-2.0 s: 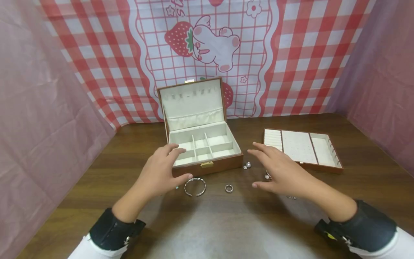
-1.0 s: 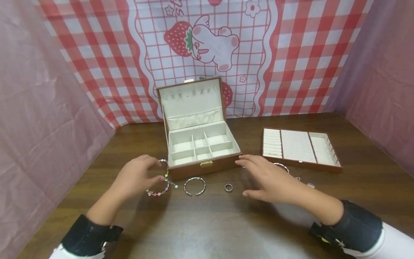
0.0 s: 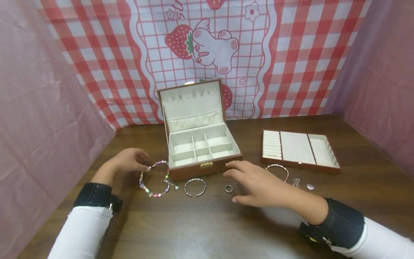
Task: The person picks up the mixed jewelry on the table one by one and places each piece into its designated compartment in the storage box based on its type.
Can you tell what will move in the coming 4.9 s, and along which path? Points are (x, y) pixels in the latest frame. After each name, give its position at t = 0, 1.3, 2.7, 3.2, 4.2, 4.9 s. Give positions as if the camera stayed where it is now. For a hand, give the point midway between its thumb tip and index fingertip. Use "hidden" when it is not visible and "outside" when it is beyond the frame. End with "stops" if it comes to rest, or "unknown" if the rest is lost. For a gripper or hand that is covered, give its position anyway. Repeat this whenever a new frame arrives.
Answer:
colorful beaded necklace: (156, 180) (157, 174) (144, 147) (164, 139) (207, 117) (212, 123)
left hand: (154, 163) (155, 158) (157, 126) (175, 116) (214, 88) (211, 99)
right hand: (232, 185) (230, 186) (229, 182) (229, 177) (223, 143) (233, 141)

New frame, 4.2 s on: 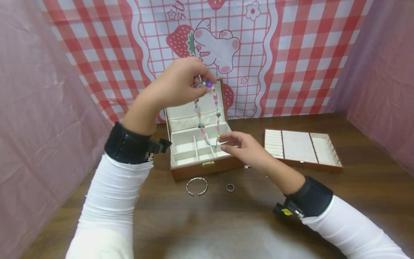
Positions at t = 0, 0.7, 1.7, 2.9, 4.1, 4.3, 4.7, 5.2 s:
colorful beaded necklace: (208, 116) (214, 122) (227, 134) (229, 135) (201, 119) (191, 115) (179, 108) (176, 105)
left hand: (215, 88) (212, 98) (220, 148) (238, 108) (212, 93) (205, 88) (190, 81) (183, 78)
right hand: (225, 143) (234, 140) (237, 109) (237, 107) (238, 125) (239, 128) (238, 132) (240, 140)

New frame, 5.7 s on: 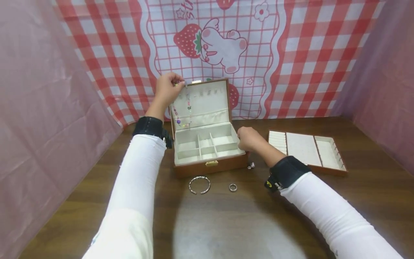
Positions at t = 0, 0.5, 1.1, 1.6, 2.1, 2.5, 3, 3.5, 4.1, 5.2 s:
colorful beaded necklace: (182, 107) (182, 112) (186, 115) (187, 114) (187, 116) (191, 115) (191, 117) (190, 113) stops
left hand: (187, 83) (182, 90) (184, 93) (183, 94) (179, 102) (185, 109) (194, 115) (199, 120) (195, 122) (191, 115)

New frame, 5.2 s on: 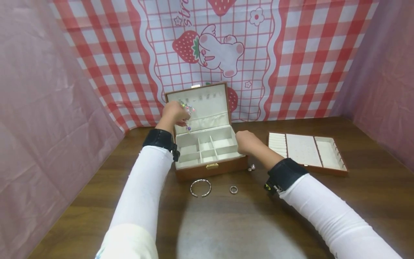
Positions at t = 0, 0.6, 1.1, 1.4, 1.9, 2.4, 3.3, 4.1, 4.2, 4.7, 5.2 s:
colorful beaded necklace: (188, 115) (186, 112) (186, 105) (187, 105) (189, 107) (189, 106) (190, 111) stops
left hand: (190, 118) (188, 111) (189, 105) (190, 107) (192, 110) (192, 108) (188, 116) (189, 123) (189, 122) (185, 119) (185, 122)
right hand: (245, 146) (227, 126) (207, 118) (207, 123) (207, 123) (207, 124) (209, 126) (209, 125) (209, 124) (212, 119) (219, 124)

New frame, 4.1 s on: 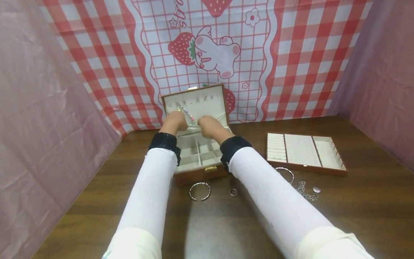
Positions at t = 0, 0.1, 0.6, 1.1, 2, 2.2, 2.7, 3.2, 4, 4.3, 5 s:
small silver ring: (234, 192) (234, 192) (234, 192) (234, 192) (234, 192) (234, 192) (234, 192) (233, 191) (234, 161) (242, 141) (242, 133)
left hand: (187, 126) (186, 124) (183, 121) (182, 125) (201, 148) (201, 150) (205, 153) (207, 153) (221, 144) (237, 133) (244, 135)
right hand: (206, 127) (206, 126) (210, 121) (216, 126) (230, 173) (231, 177) (236, 193) (238, 194) (234, 164) (244, 143) (250, 134)

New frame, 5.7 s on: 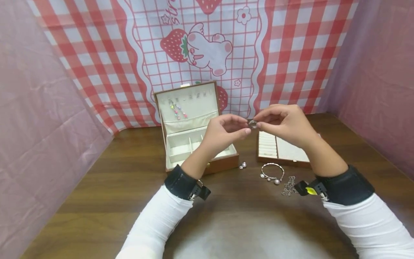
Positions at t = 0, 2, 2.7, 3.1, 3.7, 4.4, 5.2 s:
small silver ring: (252, 124) (267, 153) (268, 154) (268, 154) (268, 154) hidden hidden
left hand: (251, 127) (266, 154) (265, 153) (266, 155) (264, 143) (214, 154) (199, 175)
right hand: (260, 123) (270, 150) unknown

